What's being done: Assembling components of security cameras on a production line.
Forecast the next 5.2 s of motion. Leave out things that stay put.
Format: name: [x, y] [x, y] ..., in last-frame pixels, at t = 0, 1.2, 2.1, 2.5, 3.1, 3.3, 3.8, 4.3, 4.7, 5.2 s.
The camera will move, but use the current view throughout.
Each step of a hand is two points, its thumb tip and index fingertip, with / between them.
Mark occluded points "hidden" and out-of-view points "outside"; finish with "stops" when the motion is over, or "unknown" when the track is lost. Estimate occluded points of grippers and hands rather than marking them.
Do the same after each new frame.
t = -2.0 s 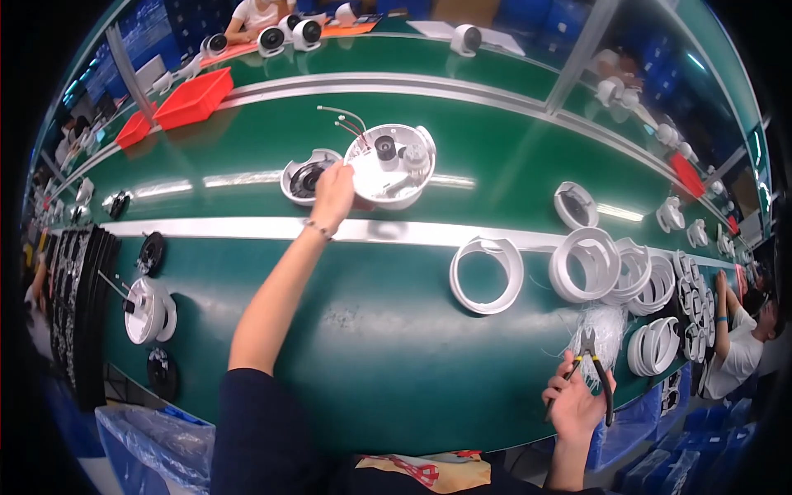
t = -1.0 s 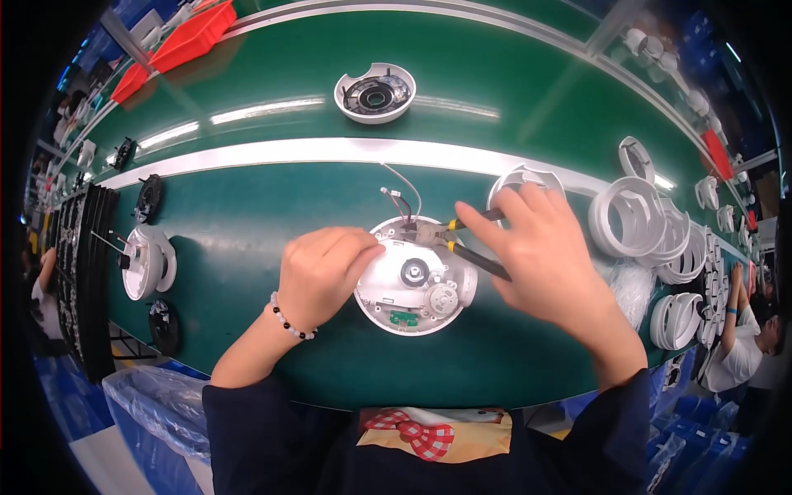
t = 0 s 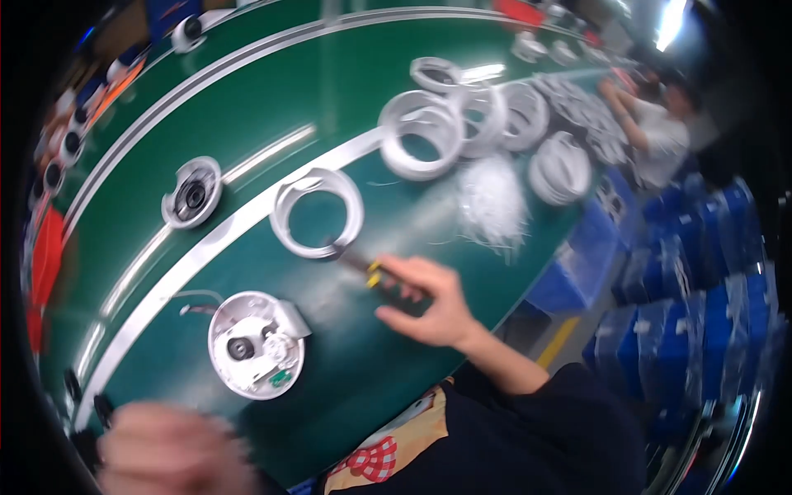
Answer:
black and yellow cutting pliers: [376, 273] [344, 355] [345, 375] stops
white camera base with wires: [256, 344] [107, 252] [154, 189] stops
black round camera faceplate: outside outside outside [210, 434] [214, 388] [209, 381] [205, 378] [208, 380] [216, 377] [224, 383]
white plastic housing ring: [317, 212] [317, 212] [305, 210] [278, 335] [258, 334] [246, 332] [208, 371] [206, 380] [215, 379] [222, 382]
left hand: outside/[247, 481] [99, 263]/[105, 253] [206, 487]/[197, 494] [239, 385]/[236, 384] [207, 366]/[188, 355] [207, 353]/[190, 343] [177, 368]/[200, 320] [182, 358]/[205, 318] [182, 357]/[215, 312] [186, 354]/[224, 315]
right hand: [392, 309]/[388, 252] [386, 362]/[361, 324] [355, 244]/[350, 243] [339, 352]/[328, 352] [301, 354]/[243, 284] [286, 354]/[242, 263] [251, 390]/[212, 286] [253, 396]/[212, 296] [269, 390]/[214, 301] [283, 390]/[220, 296]

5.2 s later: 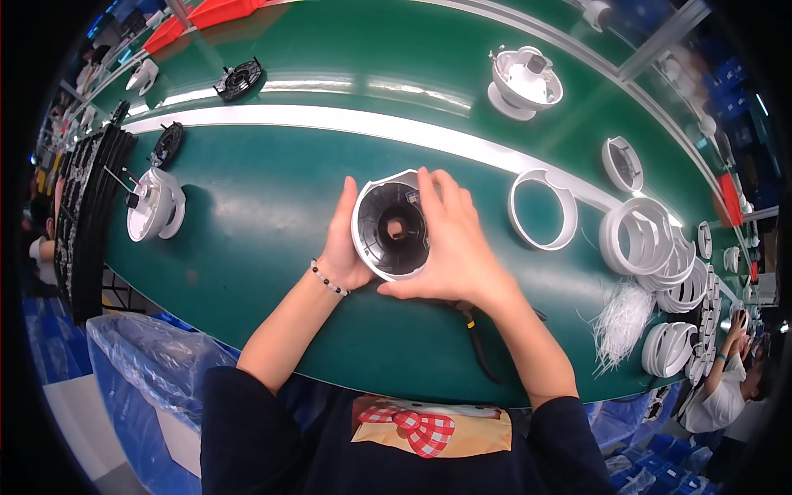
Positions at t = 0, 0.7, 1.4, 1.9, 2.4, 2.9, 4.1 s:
black round camera faceplate: [395, 229] [422, 94] [634, 174] stops
white plastic housing ring: [395, 226] [424, 94] [634, 174] stops
black round camera faceplate: [240, 80] [240, 80] [277, 76] [304, 77] [475, 169] [453, 188] [449, 201]
white plastic housing ring: [542, 209] [541, 206] [485, 254] [471, 258] [485, 187] [456, 204] [467, 210]
left hand: [346, 175]/[412, 186] [399, 64]/[426, 69] [264, 79]/[252, 77] [302, 73]/[293, 73] [446, 196]/[444, 158] [411, 141]/[461, 157] [403, 153]/[464, 175]
right hand: [393, 284]/[431, 171] [491, 235]/[521, 195] [479, 305]/[485, 271] [453, 304]/[493, 209] [455, 221]/[541, 164] [433, 253]/[513, 155] [442, 251]/[515, 171]

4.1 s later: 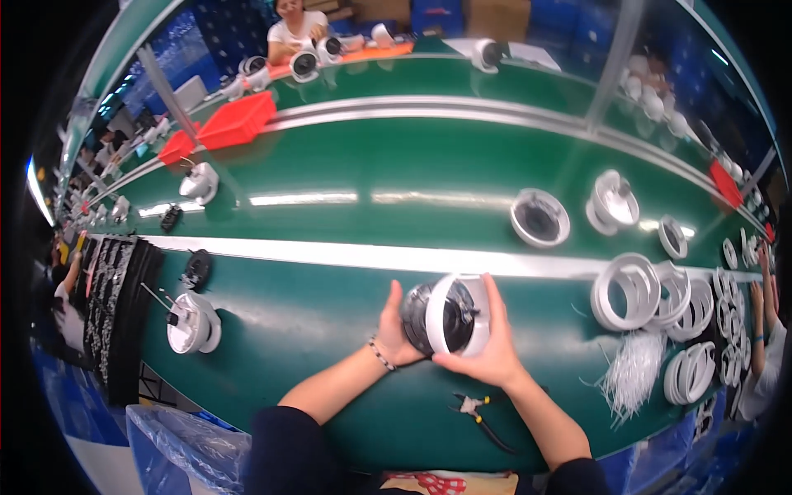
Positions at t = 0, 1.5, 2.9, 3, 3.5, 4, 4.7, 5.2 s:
black round camera faceplate: [436, 318] [438, 320] [428, 329] [440, 325] [441, 236] [451, 186] stops
white plastic housing ring: [459, 317] [447, 320] [428, 326] [440, 324] [443, 233] [452, 185] stops
left hand: [397, 279]/[453, 285] [406, 274]/[458, 288] [411, 272]/[459, 293] [412, 284]/[450, 298] [400, 201]/[431, 211] [388, 197]/[378, 186] [235, 288]/[230, 275] [233, 250]/[214, 242]
right hand: [440, 356]/[494, 275] [433, 361]/[478, 273] [434, 374]/[451, 277] [433, 370]/[451, 282] [470, 356]/[507, 294] [623, 294]/[637, 267] [655, 262]/[670, 264] [656, 276]/[668, 274]

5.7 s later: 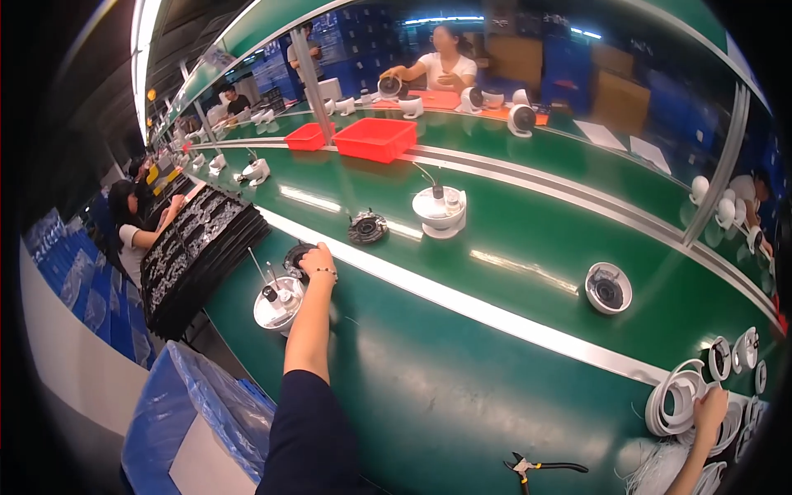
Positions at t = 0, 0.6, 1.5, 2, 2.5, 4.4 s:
black round camera faceplate: [301, 260] [424, 305] [482, 352] [498, 341] [514, 349] [538, 396]
white plastic housing ring: [677, 398] [682, 374] [654, 394] [587, 411] stops
left hand: [322, 255]/[317, 247] [433, 311]/[438, 287] [474, 342]/[473, 323] [486, 340]/[486, 322] [502, 351]/[498, 336] [521, 394]/[537, 374]
right hand: [702, 402]/[708, 402] [675, 392]/[685, 393] [629, 431]/[634, 434] [561, 444]/[593, 402] [552, 435]/[601, 378] [612, 427]/[586, 378]

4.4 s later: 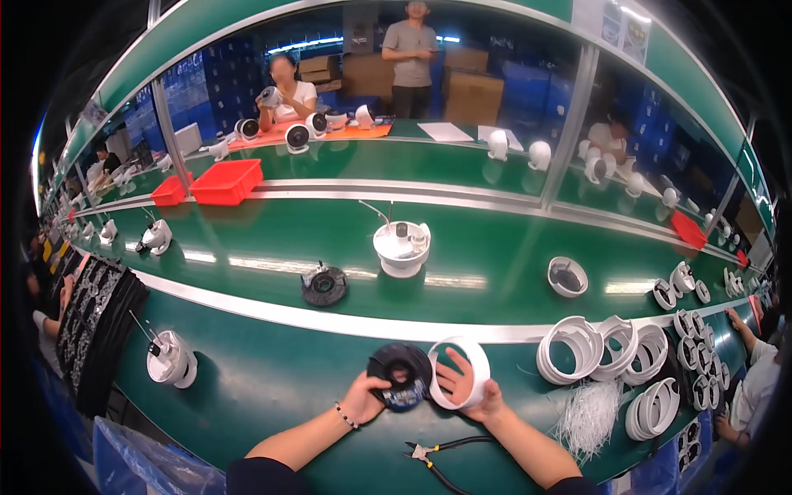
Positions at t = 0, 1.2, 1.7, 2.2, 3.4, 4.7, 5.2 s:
black and yellow cutting pliers: [432, 454] [432, 454] [432, 454] [432, 454] [432, 454] [523, 359] [495, 366]
white camera base with wires: [402, 247] [402, 247] [402, 247] [402, 247] [402, 247] [471, 396] [471, 394]
black round camera faceplate: [400, 375] [412, 317] [415, 337] [422, 341] [345, 254] [424, 264] [424, 264]
white plastic housing ring: [458, 372] [448, 309] [425, 331] [422, 341] [344, 254] [424, 263] [424, 263]
left hand: [387, 378]/[397, 356] [373, 314]/[420, 297] [384, 305]/[425, 308] [386, 302]/[439, 310] [318, 248]/[319, 246] [453, 410]/[443, 389] [438, 370]/[435, 368]
right hand: [490, 383]/[450, 347] [442, 352]/[474, 283] [411, 378]/[458, 293] [412, 382]/[452, 298] [455, 486]/[460, 432] [559, 371]/[540, 336] [531, 374]/[511, 349]

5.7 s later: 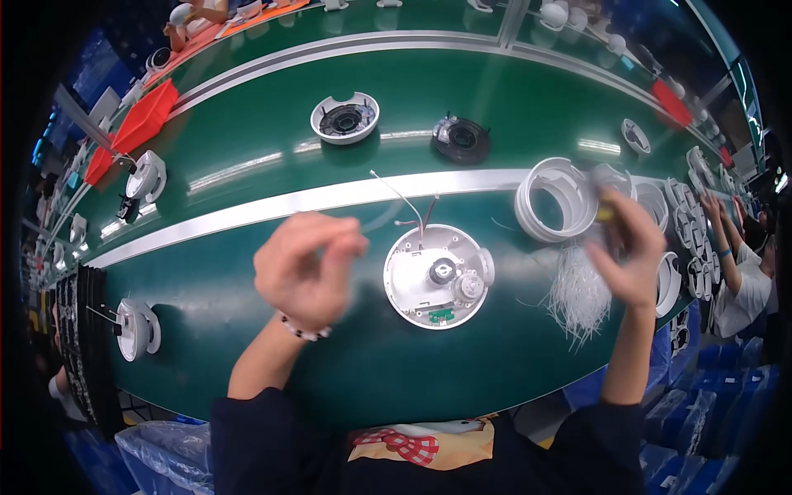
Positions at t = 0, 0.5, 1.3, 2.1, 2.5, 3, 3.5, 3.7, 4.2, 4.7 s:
black and yellow cutting pliers: [606, 208] [455, 361] [381, 355] stops
white camera base with wires: [437, 276] [402, 285] [251, 123] stops
black round camera faceplate: [462, 139] [462, 139] [462, 139] [405, 172] [267, 237] [265, 247] [284, 239] [258, 255] [252, 260] [231, 282]
white plastic housing ring: [556, 198] [556, 198] [556, 198] [495, 232] [341, 273] [314, 274] [244, 248] [208, 273] [200, 282] [185, 299]
left hand: [368, 230]/[368, 223] [369, 287]/[365, 252] [336, 129]/[336, 125] [365, 171]/[381, 151] [244, 261]/[221, 236] [228, 238]/[215, 209] [237, 256]/[237, 229] [181, 245]/[232, 232] [181, 259]/[221, 240] [161, 264]/[204, 255]
right hand: [598, 241]/[604, 189] [472, 388]/[466, 352] [516, 270]/[535, 245] [540, 262]/[545, 269] [373, 262]/[391, 234] [327, 316]/[329, 219] [244, 283]/[295, 194] [228, 315]/[231, 210] [208, 319]/[230, 230] [197, 334]/[187, 246]

